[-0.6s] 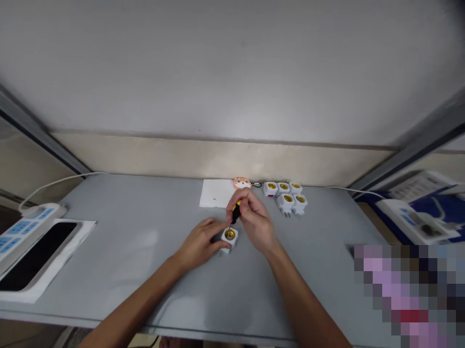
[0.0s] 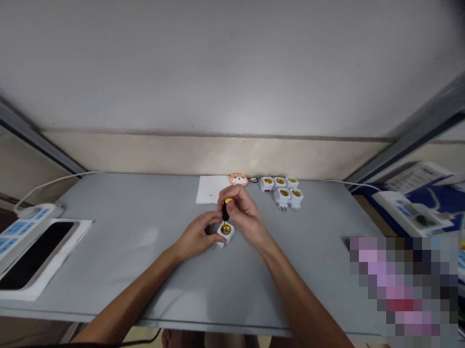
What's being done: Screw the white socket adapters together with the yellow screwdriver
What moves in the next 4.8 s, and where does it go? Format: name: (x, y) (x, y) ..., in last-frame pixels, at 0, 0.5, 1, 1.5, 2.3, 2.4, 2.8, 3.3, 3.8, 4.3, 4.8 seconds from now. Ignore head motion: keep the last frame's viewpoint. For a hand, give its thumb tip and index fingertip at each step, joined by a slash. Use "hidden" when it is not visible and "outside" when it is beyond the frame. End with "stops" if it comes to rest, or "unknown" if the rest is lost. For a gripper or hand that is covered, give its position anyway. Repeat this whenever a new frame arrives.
yellow and black screwdriver: (226, 211) (232, 206) (229, 206) (227, 207) (231, 206) (232, 205) (230, 207) (231, 209) (234, 209) (237, 208) (255, 200)
left hand: (226, 237)/(225, 221) (227, 242)/(224, 223) (216, 239)/(228, 223) (224, 239)/(226, 230) (224, 237)/(227, 231) (224, 237)/(227, 231) (224, 237)/(227, 231) (224, 237)/(226, 232) (224, 238)/(227, 231) (225, 238)/(227, 222) (213, 227)/(218, 225)
right hand: (227, 201)/(226, 205) (232, 197)/(232, 201) (239, 191)/(226, 201) (236, 192)/(222, 204) (237, 192)/(228, 201) (235, 192)/(231, 200) (238, 190)/(225, 202) (237, 191)/(228, 204) (240, 190)/(232, 205) (246, 186)/(241, 201) (272, 176)/(270, 188)

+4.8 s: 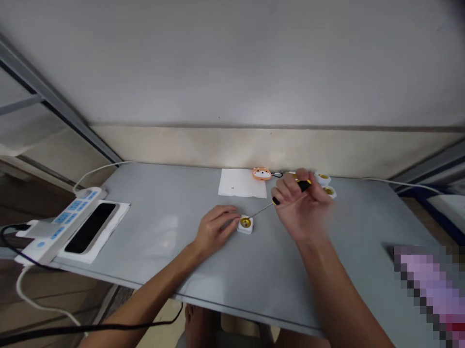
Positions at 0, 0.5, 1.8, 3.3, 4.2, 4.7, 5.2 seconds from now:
yellow and black screwdriver: (285, 196) (284, 198) (258, 211) (276, 199) (260, 198) (267, 200) (265, 213)
white socket adapter: (246, 225) (246, 225) (240, 211) (247, 220) (247, 223) stops
brass threaded socket insert: (246, 222) (246, 222) hidden (254, 189) (252, 191) (255, 198) (251, 215)
small metal screw: (240, 217) hidden (232, 187) stops
left hand: (237, 220)/(241, 218) (233, 183)/(234, 184) (244, 217)/(242, 195) (247, 224)/(250, 213) stops
right hand: (307, 171)/(304, 184) (305, 172)/(303, 180) (249, 211)/(242, 214) (269, 190)/(258, 189) (256, 195)/(251, 183) (254, 201)/(256, 196) (250, 221)/(256, 217)

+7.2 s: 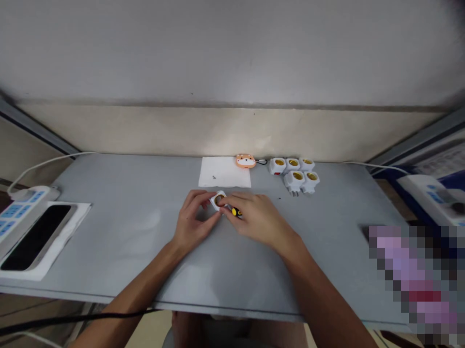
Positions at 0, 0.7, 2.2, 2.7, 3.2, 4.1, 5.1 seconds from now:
yellow and black screwdriver: (237, 212) (280, 183) (245, 183) (242, 185) stops
white socket adapter: (219, 201) (225, 209) stops
small metal screw: (214, 176) (214, 176) (211, 192) (208, 197) (210, 198) stops
left hand: (220, 207)/(218, 195) (224, 213)/(226, 201) (210, 200)/(203, 183) (208, 200)/(202, 186) (209, 201)/(202, 187) (209, 201)/(203, 187) (211, 203)/(206, 192)
right hand: (224, 208)/(217, 206) (298, 158)/(284, 172) (258, 167)/(250, 177) (254, 169)/(248, 178) (254, 172)/(247, 179) (255, 170)/(249, 179) (251, 169)/(249, 179)

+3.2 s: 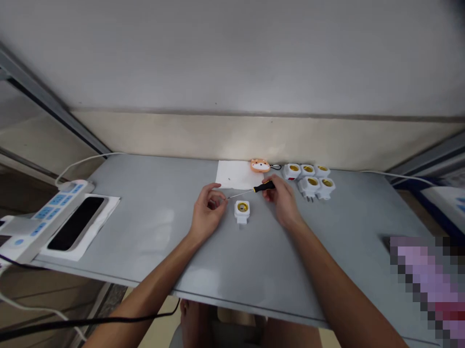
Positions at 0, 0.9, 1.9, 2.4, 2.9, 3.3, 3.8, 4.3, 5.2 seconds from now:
yellow and black screwdriver: (260, 188) (260, 188) (261, 188) (273, 190) (272, 200) (270, 200) (271, 206) (270, 204) (266, 196)
white socket adapter: (242, 211) (242, 211) (242, 211) (243, 210) (243, 222) (243, 222) (246, 224) stops
brass threaded socket insert: (243, 207) (243, 207) (243, 207) (244, 207) (244, 219) (244, 219) (246, 221) stops
small metal screw: (227, 198) (229, 200) (230, 200) (240, 201) (246, 214) (246, 216) (247, 218) hidden hidden
left hand: (227, 201)/(221, 187) (227, 201)/(222, 188) (229, 202)/(225, 192) (238, 214)/(231, 186) (241, 226)/(246, 200) (240, 227)/(245, 202) (245, 233)/(246, 206) (245, 233)/(246, 209) (247, 232)/(250, 226)
right hand: (271, 175)/(264, 182) (272, 174)/(265, 182) (270, 172)/(266, 181) (284, 173)/(278, 181) (270, 184)/(269, 194) (263, 188)/(265, 198) (262, 193)/(265, 205) (260, 192)/(263, 204) (250, 187)/(253, 194)

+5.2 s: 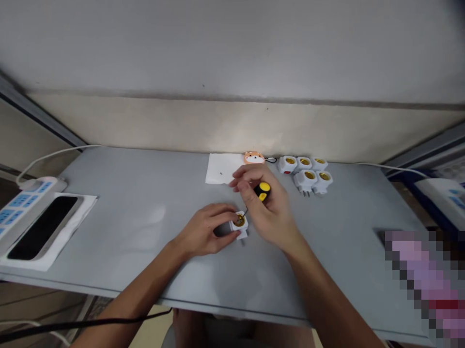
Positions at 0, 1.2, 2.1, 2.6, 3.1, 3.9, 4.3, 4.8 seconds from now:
yellow and black screwdriver: (259, 193) (244, 196) (246, 200) (248, 196) (244, 202) (261, 199) (252, 206) (258, 202)
right hand: (241, 184)/(245, 192) (246, 177)/(236, 183) (244, 181)/(246, 187) (254, 175)/(246, 182) (242, 184)/(245, 189) (240, 191)/(255, 195) (252, 191)/(244, 201) (263, 182)/(242, 200)

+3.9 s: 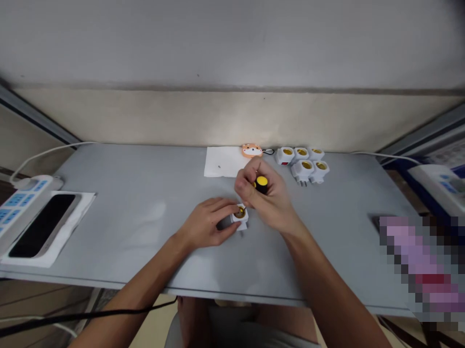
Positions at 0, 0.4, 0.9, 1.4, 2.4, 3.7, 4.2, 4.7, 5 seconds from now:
yellow and black screwdriver: (259, 187) (250, 194) (256, 189) (248, 198) (252, 197) (248, 164) (253, 169) stops
small metal screw: (219, 166) (219, 166) (219, 166) (219, 166) (219, 166) hidden (211, 185) (214, 187) (215, 189)
left hand: (238, 221)/(242, 214) (237, 221)/(243, 212) (237, 221)/(242, 214) (238, 222)/(241, 214) (237, 221)/(242, 214) (216, 196)/(210, 210) (217, 191)/(210, 178) (214, 193)/(213, 181) (215, 193)/(215, 182)
right hand: (238, 179)/(252, 184) (250, 178)/(242, 190) (261, 169)/(241, 188) (243, 201)/(243, 199) (248, 197)/(251, 197) (266, 155)/(254, 162) (272, 155)/(256, 163) stops

